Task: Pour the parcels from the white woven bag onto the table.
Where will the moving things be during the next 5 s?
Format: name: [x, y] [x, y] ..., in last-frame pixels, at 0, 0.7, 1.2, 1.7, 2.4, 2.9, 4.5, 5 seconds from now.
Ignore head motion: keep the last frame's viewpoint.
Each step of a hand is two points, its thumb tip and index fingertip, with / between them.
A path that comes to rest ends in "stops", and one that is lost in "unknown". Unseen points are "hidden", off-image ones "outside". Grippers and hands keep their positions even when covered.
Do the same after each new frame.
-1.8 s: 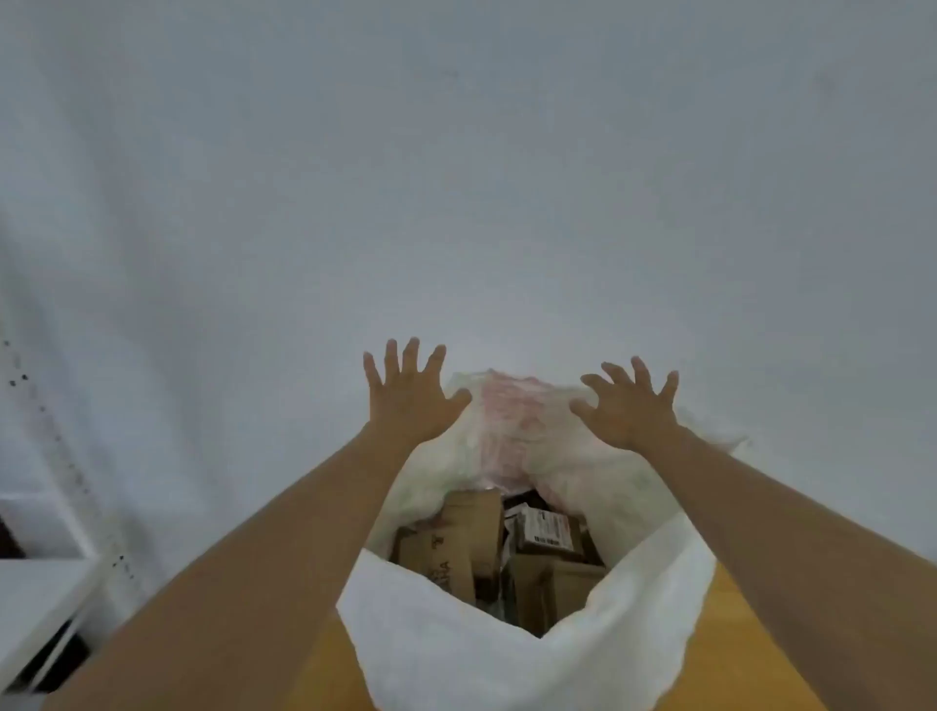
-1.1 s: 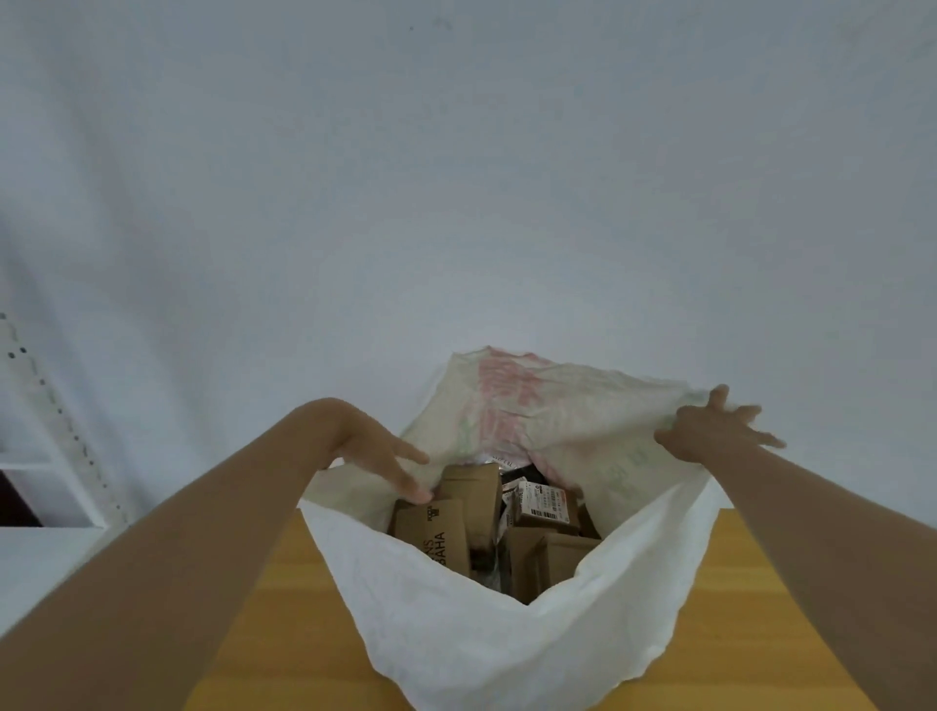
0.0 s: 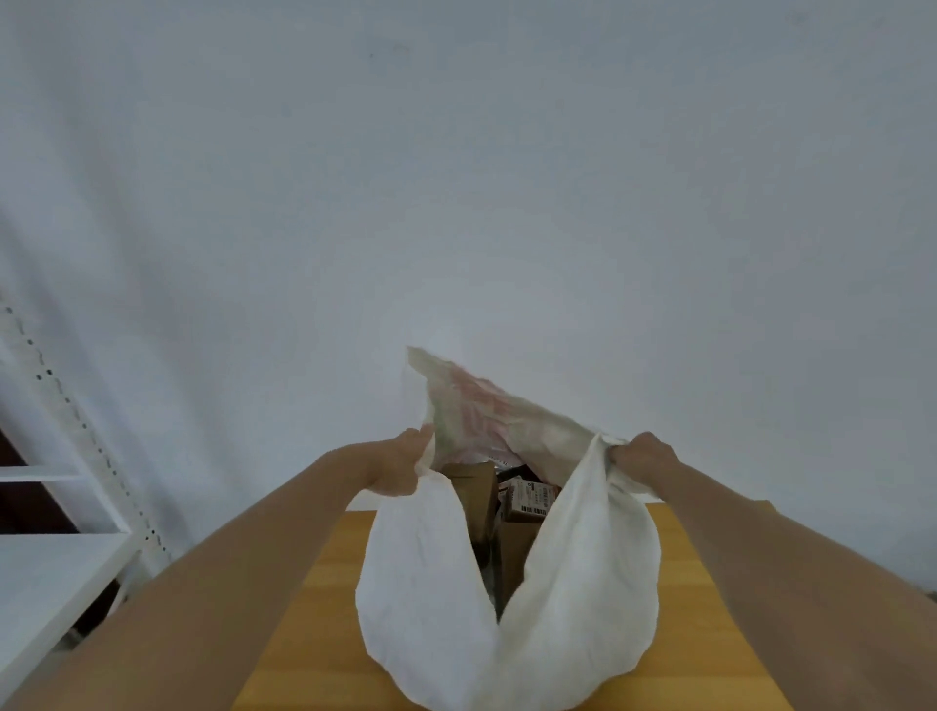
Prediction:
white woven bag: [508, 550] [497, 530] [434, 503] [467, 498] [492, 493] [486, 488] [470, 473] [481, 469]
left hand: [408, 486]/[432, 421] [386, 444]/[387, 449] [391, 438]/[383, 409] [457, 466]/[427, 397] [474, 417]/[472, 404] [514, 429]/[507, 424] [406, 452]/[407, 454] [448, 545]/[452, 557]
right hand: [614, 451]/[623, 466] [531, 443]/[565, 444] [512, 412]/[517, 406] [612, 429]/[626, 440] [500, 433]/[495, 438] [497, 459]/[498, 459] [580, 403]/[579, 415] [544, 372]/[547, 375]

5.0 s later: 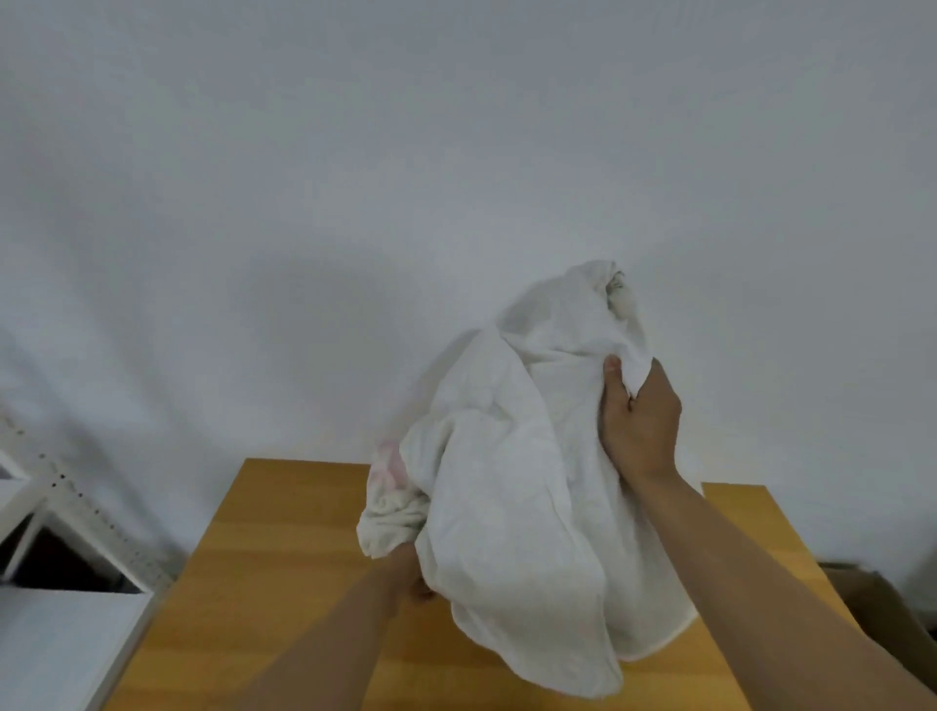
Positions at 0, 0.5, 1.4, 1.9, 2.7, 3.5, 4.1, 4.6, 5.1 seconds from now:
white woven bag: [527, 491] [484, 545] [473, 559] [459, 557] [485, 550] [496, 549] [511, 562] [501, 533] [511, 580]
left hand: [448, 543]/[451, 556] [431, 418]/[388, 407] [365, 486]/[314, 476] [362, 491]/[332, 483] [357, 545]/[368, 577] [373, 506]/[366, 516] [428, 531]/[386, 516] [376, 479]/[375, 489] [417, 577]/[402, 533]
right hand: [617, 359]/[614, 361] [481, 450]/[483, 440] [601, 495]/[671, 534] [553, 495]/[562, 485] [606, 511]/[608, 528] [584, 497]/[598, 502] [553, 529]/[577, 460] [578, 502]/[608, 470] [590, 558]/[579, 498]

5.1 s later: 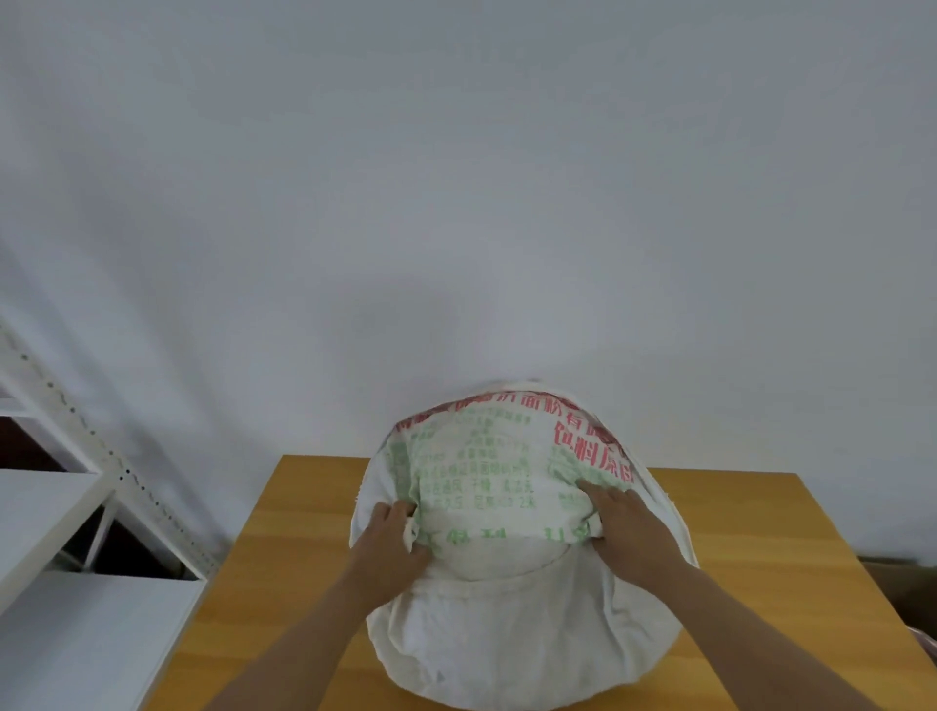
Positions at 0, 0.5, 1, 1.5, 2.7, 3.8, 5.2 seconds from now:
white woven bag: [512, 550] [542, 540] [551, 538] [549, 538] [604, 537] [546, 584] [573, 573]
left hand: [425, 545]/[413, 506] [458, 511]/[454, 505] [484, 491]/[472, 444] [519, 464]/[518, 468] [566, 488]/[551, 464] [507, 524]/[487, 488] [466, 426]/[470, 416]
right hand: [589, 529]/[579, 474] [589, 477]/[586, 457] [557, 478]/[549, 457] [516, 492]/[511, 444] [690, 507]/[697, 480] [649, 538]/[659, 535] [574, 523]/[581, 517]

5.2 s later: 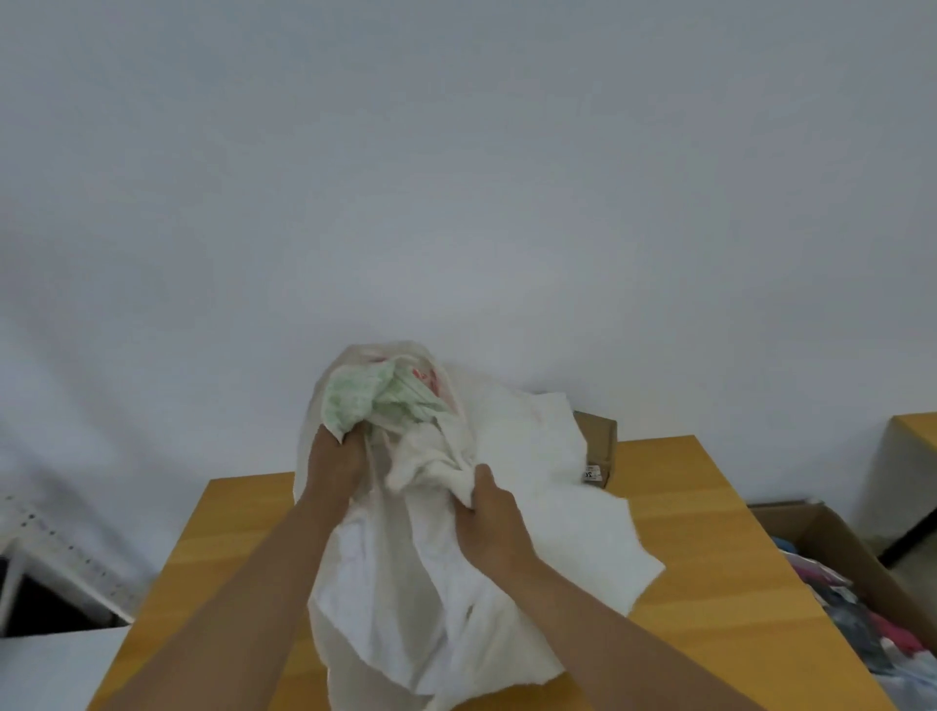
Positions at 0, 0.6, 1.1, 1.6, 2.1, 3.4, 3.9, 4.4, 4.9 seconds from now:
white woven bag: [461, 535] [460, 540] [451, 540] [450, 546] [495, 538] [433, 520] [431, 533] [444, 526] [465, 522]
small brown cardboard box: [594, 446] [620, 435] stops
gray-white flat mailer: hidden hidden hidden hidden hidden [571, 412] [589, 453] [573, 430] [573, 430]
left hand: [359, 418]/[364, 409] [342, 429]/[338, 407] [376, 479]/[314, 497] [380, 504]/[374, 501] [475, 498]/[466, 500] [358, 435]/[321, 421] [368, 491]/[363, 486] [434, 512]/[426, 473] [358, 487]/[298, 481]
right hand: [457, 490]/[464, 485] [427, 515]/[441, 524] [432, 505]/[480, 493] [488, 522]/[508, 502] [558, 491]/[574, 494] [481, 456]/[489, 453] [427, 455]/[453, 430] [404, 457]/[458, 398] [491, 446]/[502, 410]

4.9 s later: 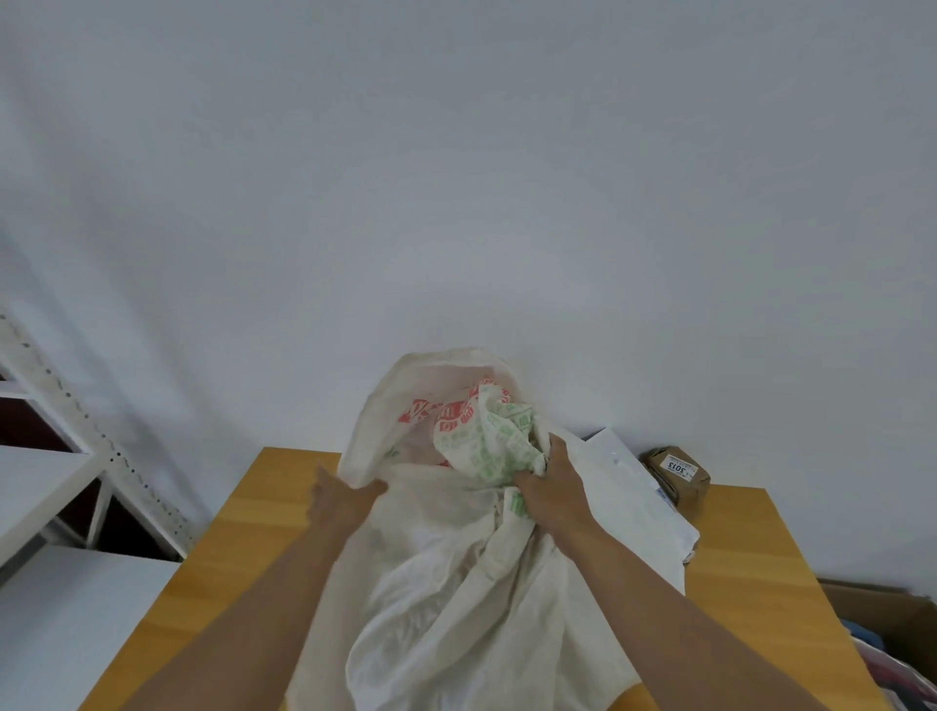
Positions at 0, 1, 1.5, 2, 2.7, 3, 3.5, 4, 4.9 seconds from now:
white woven bag: [483, 542] [451, 545] [444, 547] [448, 557] [419, 538] [408, 535] [388, 529] [368, 522] [341, 541]
white labeled plastic mailer: hidden hidden hidden hidden [647, 530] [633, 526] [628, 520] [615, 527] [623, 550]
left hand: [383, 486]/[329, 469] [418, 482]/[405, 497] [412, 509]/[385, 461] [355, 527]/[388, 480] [340, 468]/[342, 445] [331, 466]/[333, 447] [324, 445]/[323, 433] [316, 448]/[311, 433] [272, 432]/[270, 423]
right hand: [520, 469]/[538, 432] [415, 465]/[392, 472] [410, 586]/[451, 479] [458, 529]/[459, 514] [439, 463]/[440, 445] [428, 459]/[429, 439] [424, 450]/[427, 425] [411, 448]/[412, 422] [380, 440]/[378, 419]

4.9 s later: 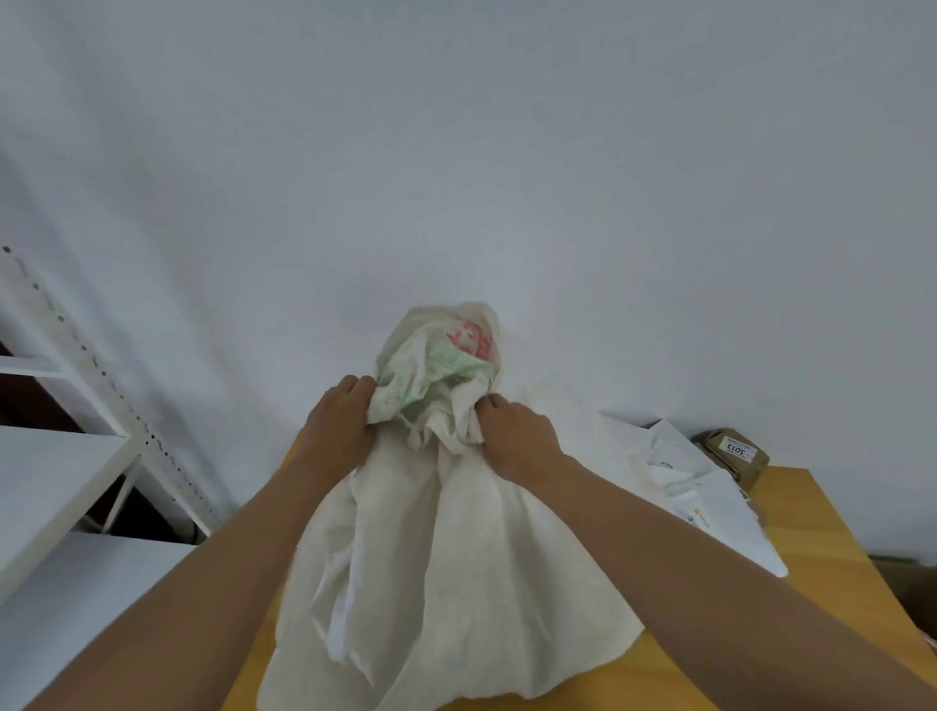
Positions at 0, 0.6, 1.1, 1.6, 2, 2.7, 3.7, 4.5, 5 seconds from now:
white woven bag: [454, 528] [415, 525] [421, 541] [429, 562] [479, 584] [417, 574] [328, 465] [364, 467] [373, 482]
white labeled plastic mailer: [725, 531] [736, 585] [726, 636] stops
left hand: [367, 415]/[366, 406] [336, 441]/[331, 431] [357, 459]/[350, 437] [394, 474]/[379, 451] [462, 512]/[445, 471] [342, 506]/[355, 492] [298, 354]/[284, 334] [266, 449]/[274, 449] [329, 417]/[349, 423]
right hand: [486, 424]/[479, 401] [449, 439]/[439, 413] [452, 453]/[451, 426] [454, 495]/[467, 446] [520, 539]/[536, 491] [410, 507]/[451, 451] [363, 378]/[376, 373] [437, 373]/[475, 326] [323, 443]/[401, 384]

